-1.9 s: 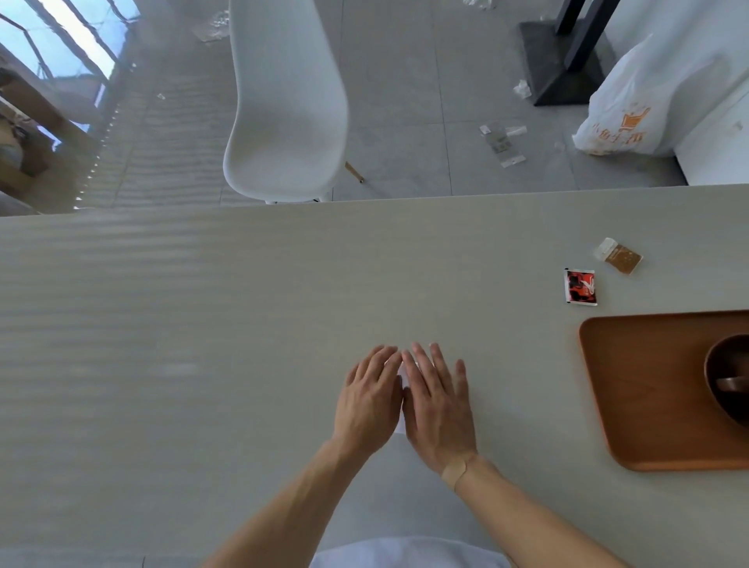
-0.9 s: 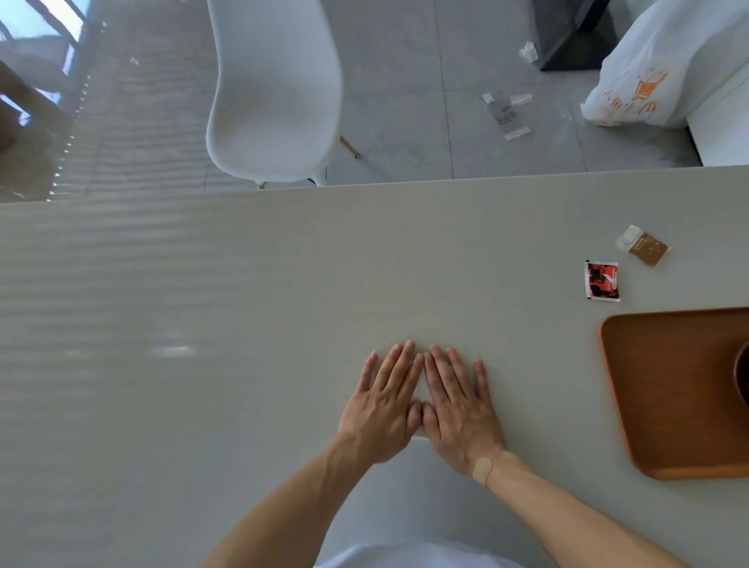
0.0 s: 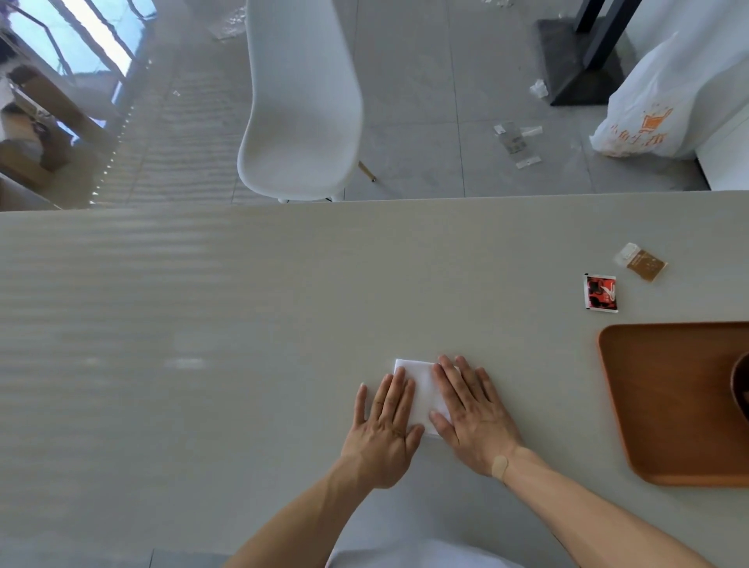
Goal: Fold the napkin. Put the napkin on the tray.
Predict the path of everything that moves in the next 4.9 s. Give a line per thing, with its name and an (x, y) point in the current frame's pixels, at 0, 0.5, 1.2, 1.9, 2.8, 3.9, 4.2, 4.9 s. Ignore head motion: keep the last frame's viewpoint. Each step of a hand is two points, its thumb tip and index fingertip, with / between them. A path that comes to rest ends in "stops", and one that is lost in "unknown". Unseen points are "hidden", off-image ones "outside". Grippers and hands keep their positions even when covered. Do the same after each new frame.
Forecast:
white folded napkin: (423, 398) (424, 412) (447, 501) outside outside (695, 481) (680, 446) (655, 428)
left hand: (416, 424)/(404, 379) (412, 427)/(379, 396) (423, 482)/(418, 462) outside/(507, 562) outside (676, 489)/(657, 457) (684, 480)/(666, 439) (658, 454)/(621, 399)
right hand: (436, 410)/(442, 366) (440, 400)/(440, 355) (470, 509)/(471, 475) outside outside (748, 509)/(742, 460) (724, 469)/(714, 420) (699, 444)/(696, 397)

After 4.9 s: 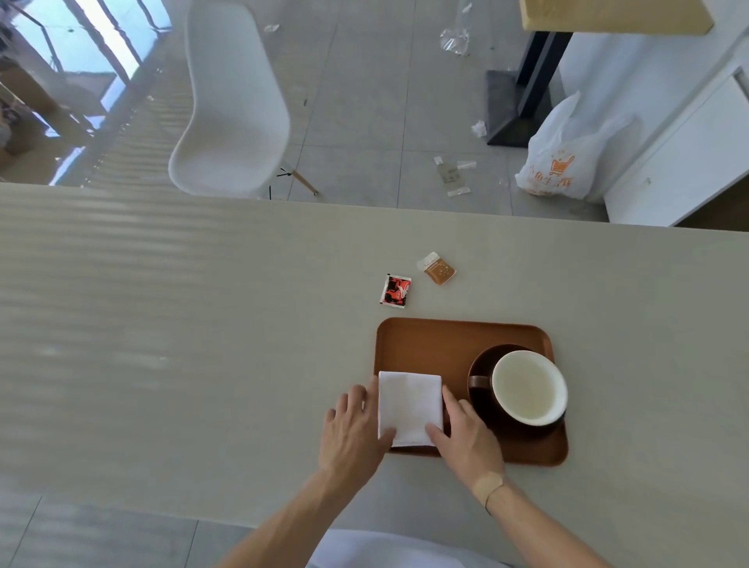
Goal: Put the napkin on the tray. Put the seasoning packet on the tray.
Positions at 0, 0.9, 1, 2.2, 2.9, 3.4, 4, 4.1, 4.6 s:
left hand: (390, 425)/(374, 378) (400, 413)/(393, 377) (400, 414)/(393, 375) (393, 430)/(390, 384) (393, 424)/(391, 380) (390, 402)/(397, 378) (381, 313)/(381, 300) (384, 301)/(383, 288) (392, 291)/(393, 271)
right hand: (428, 421)/(445, 384) (412, 415)/(421, 376) (412, 417)/(423, 376) (419, 435)/(434, 390) (415, 426)/(428, 384) (426, 401)/(426, 391) (446, 310)/(444, 309) (450, 293)/(447, 289) (434, 272)/(439, 256)

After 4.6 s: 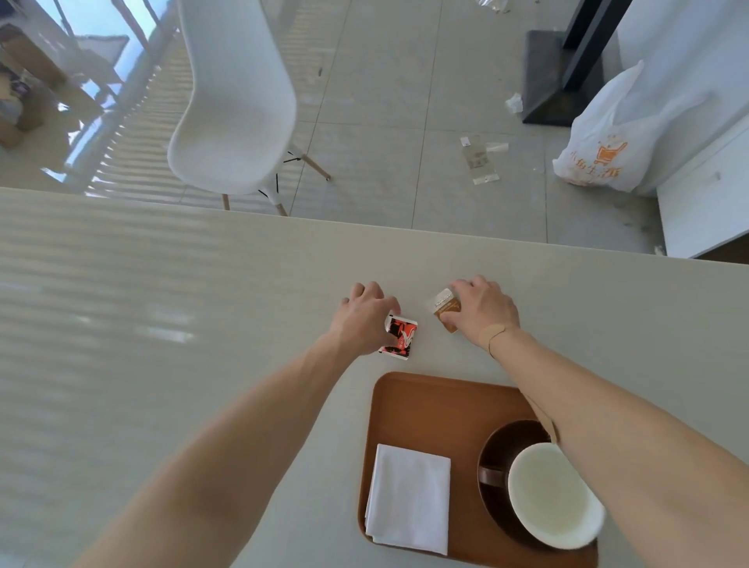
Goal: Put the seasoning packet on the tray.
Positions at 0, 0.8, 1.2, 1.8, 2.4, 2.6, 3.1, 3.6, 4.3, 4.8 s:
red and black seasoning packet: (399, 336) (392, 347) (393, 391) (403, 403) (402, 405) (402, 404) (402, 407) stops
clear packet of brown seasoning: (447, 308) (457, 343) (444, 401) (438, 407) (437, 409) (437, 408) (433, 413) stops
left hand: (394, 337)/(397, 309) (382, 335)/(385, 331) (385, 374)/(389, 372) (393, 378)/(395, 374) (403, 421)/(404, 389) (398, 423)/(406, 388) stops
right hand: (446, 315)/(454, 292) (466, 340)/(461, 323) (450, 393)/(448, 381) (448, 393)/(448, 387) (431, 424)/(431, 387) (431, 423)/(432, 384) (430, 429)/(429, 391) stops

